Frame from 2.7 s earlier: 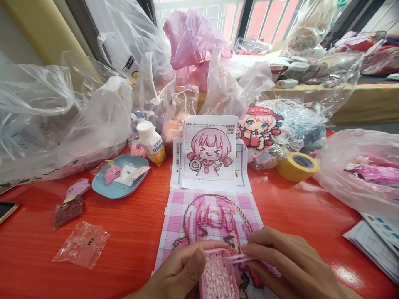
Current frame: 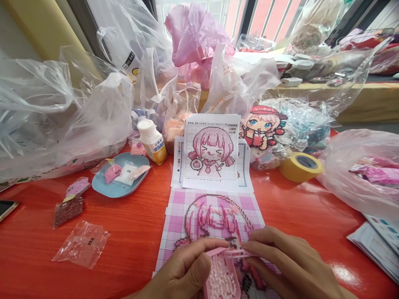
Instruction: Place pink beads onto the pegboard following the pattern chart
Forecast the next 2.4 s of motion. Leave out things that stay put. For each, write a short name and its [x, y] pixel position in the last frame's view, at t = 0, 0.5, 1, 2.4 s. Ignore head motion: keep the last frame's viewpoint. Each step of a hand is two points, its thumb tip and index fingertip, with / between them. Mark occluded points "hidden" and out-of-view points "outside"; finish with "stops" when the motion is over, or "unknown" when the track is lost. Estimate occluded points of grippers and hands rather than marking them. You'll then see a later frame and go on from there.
pink bead tray: [221, 277] [221, 277] [194, 253] [187, 255]
pink tweezers: [247, 253] [251, 257] [254, 234] [253, 219]
left hand: [209, 251]/[230, 249] [211, 255]/[232, 252] [185, 218]/[204, 223] [184, 217]/[201, 234]
right hand: [260, 254]/[246, 249] [266, 259]/[252, 253] [266, 238]/[257, 233] [263, 225]/[258, 222]

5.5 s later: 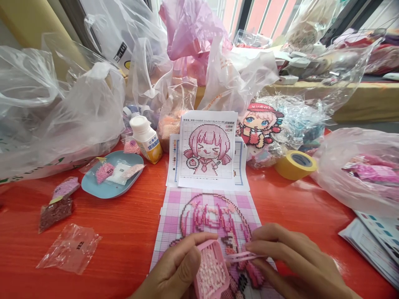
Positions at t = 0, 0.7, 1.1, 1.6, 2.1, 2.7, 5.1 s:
pink bead tray: [210, 268] [169, 230] [172, 232] [175, 238] [177, 243] [179, 245] [210, 269]
pink tweezers: [248, 256] [253, 242] [253, 246] [252, 246] [251, 238] [250, 239] [251, 251]
left hand: [200, 243]/[217, 238] [158, 208]/[185, 223] [161, 210]/[187, 218] [164, 214]/[187, 217] [173, 215]/[192, 219] [174, 216]/[199, 230] [195, 240]/[213, 236]
right hand: [261, 252]/[250, 252] [253, 242]/[253, 244] [252, 247]/[252, 248] [252, 247]/[253, 249] [253, 240]/[254, 239] [252, 238]/[251, 238] [261, 249]/[255, 247]

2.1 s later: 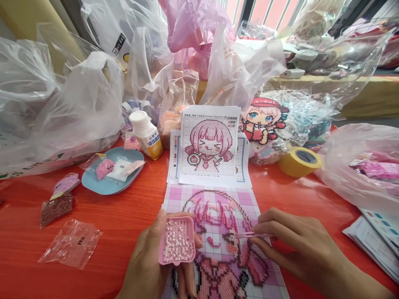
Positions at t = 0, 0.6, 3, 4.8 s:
pink bead tray: [178, 240] [180, 242] [211, 266] [210, 265]
pink tweezers: [252, 235] [252, 236] [254, 248] [250, 255]
left hand: [174, 212]/[193, 215] [174, 213]/[199, 227] [196, 237]/[214, 232] [197, 240]/[213, 233]
right hand: [255, 237]/[255, 236] [253, 235]/[253, 235] [264, 247]/[257, 244] [261, 252]/[253, 248]

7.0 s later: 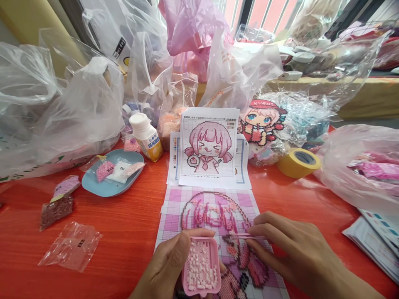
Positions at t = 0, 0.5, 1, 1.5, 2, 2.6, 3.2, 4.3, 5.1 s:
pink bead tray: [201, 266] [206, 263] [213, 267] [213, 267] [212, 266] [187, 269] [189, 267] [211, 266] [212, 266]
pink tweezers: [249, 236] [251, 238] [247, 259] [244, 260] [248, 253] [250, 236] [248, 237] [247, 258] [244, 258]
left hand: [189, 229]/[210, 237] [195, 234]/[210, 232] [203, 245]/[214, 235] [203, 245]/[216, 237] [201, 242]/[215, 236] [179, 225]/[210, 240] [184, 225]/[211, 242] [199, 242]/[214, 235] [201, 243]/[216, 235]
right hand: [251, 238]/[253, 238] [255, 240]/[253, 236] [256, 261]/[245, 255] [251, 261]/[242, 255] [261, 254]/[251, 250] [254, 239]/[254, 238] [251, 238]/[251, 238] [257, 256]/[246, 251] [255, 261]/[244, 255]

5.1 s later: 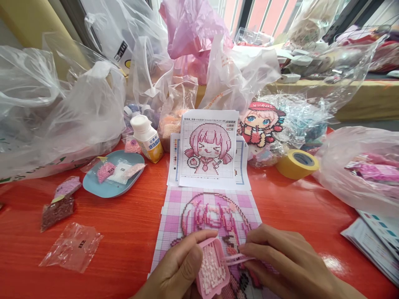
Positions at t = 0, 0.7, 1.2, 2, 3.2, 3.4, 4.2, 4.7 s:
pink bead tray: [212, 267] [211, 266] [208, 262] [193, 260] [209, 266] [210, 267] [212, 269] [201, 267]
pink tweezers: [244, 258] [247, 259] [250, 248] [249, 239] [245, 257] [245, 260] [247, 262] [249, 232]
left hand: [202, 244]/[216, 236] [202, 243]/[214, 235] [192, 235]/[210, 232] [183, 227]/[203, 235] [199, 238]/[213, 236] [201, 240]/[214, 237] [206, 249]/[217, 241] [191, 230]/[213, 242]
right hand: [254, 261]/[244, 255] [255, 259]/[245, 256] [264, 248]/[255, 246] [255, 242]/[252, 242] [259, 257]/[250, 252] [257, 262]/[247, 257] [256, 263]/[248, 259] [256, 236]/[250, 233]

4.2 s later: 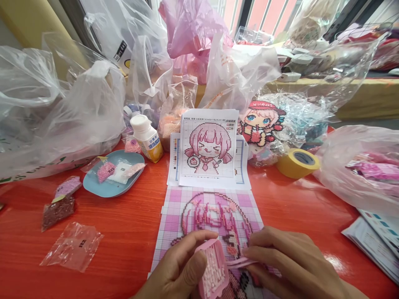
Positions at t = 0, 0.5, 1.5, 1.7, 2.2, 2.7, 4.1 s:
pink bead tray: [213, 268] [201, 266] [199, 265] [199, 261] [208, 261] [210, 264] [197, 266]
pink tweezers: [247, 261] [249, 231] [247, 236] [247, 236] [246, 255] [244, 258] [247, 237]
left hand: [206, 248]/[217, 240] [191, 229]/[213, 242] [191, 229]/[210, 241] [189, 229]/[209, 237] [198, 238]/[212, 234] [202, 245]/[213, 237] [191, 226]/[212, 239]
right hand: [256, 262]/[248, 258] [256, 235]/[251, 233] [252, 239]/[247, 237] [252, 240]/[247, 237] [257, 255]/[248, 251] [251, 262]/[243, 256] [253, 239]/[249, 236]

